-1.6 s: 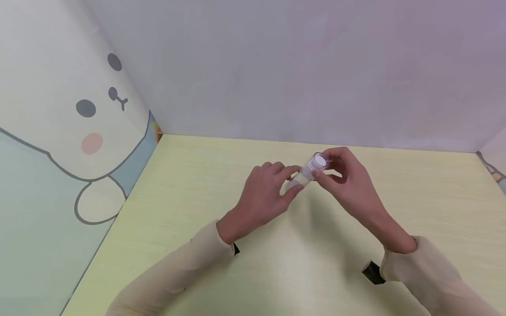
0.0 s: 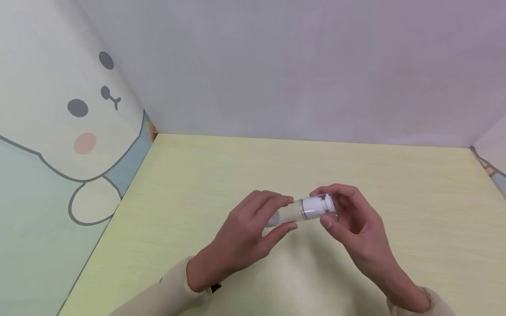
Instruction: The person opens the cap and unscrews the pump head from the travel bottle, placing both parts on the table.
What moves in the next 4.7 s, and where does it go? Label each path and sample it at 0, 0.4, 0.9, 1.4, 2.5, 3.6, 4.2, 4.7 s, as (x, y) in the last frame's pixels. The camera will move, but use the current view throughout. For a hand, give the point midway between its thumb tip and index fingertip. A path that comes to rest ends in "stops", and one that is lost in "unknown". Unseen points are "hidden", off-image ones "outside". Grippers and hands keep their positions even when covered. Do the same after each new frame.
clear travel bottle body: (285, 214) (284, 214) (282, 212) (283, 214) (282, 213) (281, 211) (267, 202) (272, 208)
clear plastic cap: (319, 206) (318, 205) (317, 204) (318, 210) (316, 219) (316, 217) (336, 211) (332, 212)
white pump head: (316, 206) (316, 206) (314, 205) (315, 210) (314, 218) (314, 217) (295, 202) (301, 208)
left hand: (295, 217) (294, 217) (291, 215) (292, 219) (290, 218) (290, 216) (273, 204) (278, 211)
right hand: (326, 207) (322, 208) (321, 207) (320, 212) (309, 224) (312, 222) (333, 219) (330, 220)

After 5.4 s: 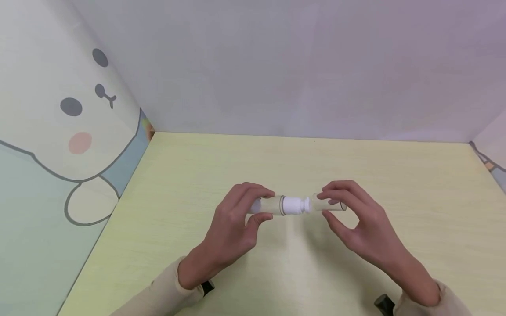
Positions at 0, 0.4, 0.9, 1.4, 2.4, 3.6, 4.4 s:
clear plastic cap: (327, 203) (327, 200) (331, 197) (335, 197) (336, 198) (338, 194) (339, 194)
right hand: (323, 208) (326, 206) (329, 202) (335, 202) (339, 202) (337, 192) (329, 194)

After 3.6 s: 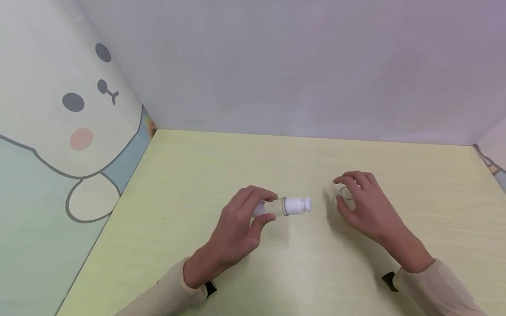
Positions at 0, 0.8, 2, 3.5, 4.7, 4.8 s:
clear travel bottle body: (270, 208) (275, 209) (279, 213) (281, 219) (282, 224) (282, 224)
white pump head: (297, 206) (302, 202) (307, 204) (306, 205) (307, 216) (307, 216)
left hand: (276, 211) (283, 212) (289, 218) (291, 222) (295, 228) (295, 229)
right hand: (342, 193) (334, 195) (314, 208) (302, 207) (303, 219) (304, 219)

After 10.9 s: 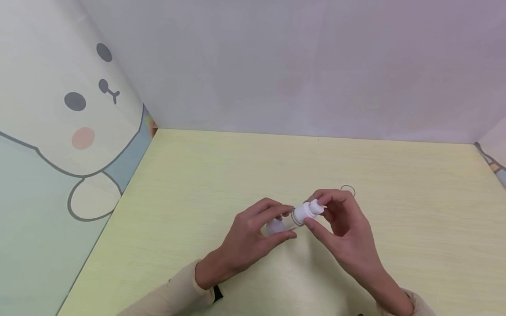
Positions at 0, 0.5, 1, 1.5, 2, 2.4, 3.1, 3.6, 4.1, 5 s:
white pump head: (308, 211) (307, 209) (308, 210) (306, 211) (306, 210) (309, 211) (309, 211) (312, 212) (311, 212) (318, 205)

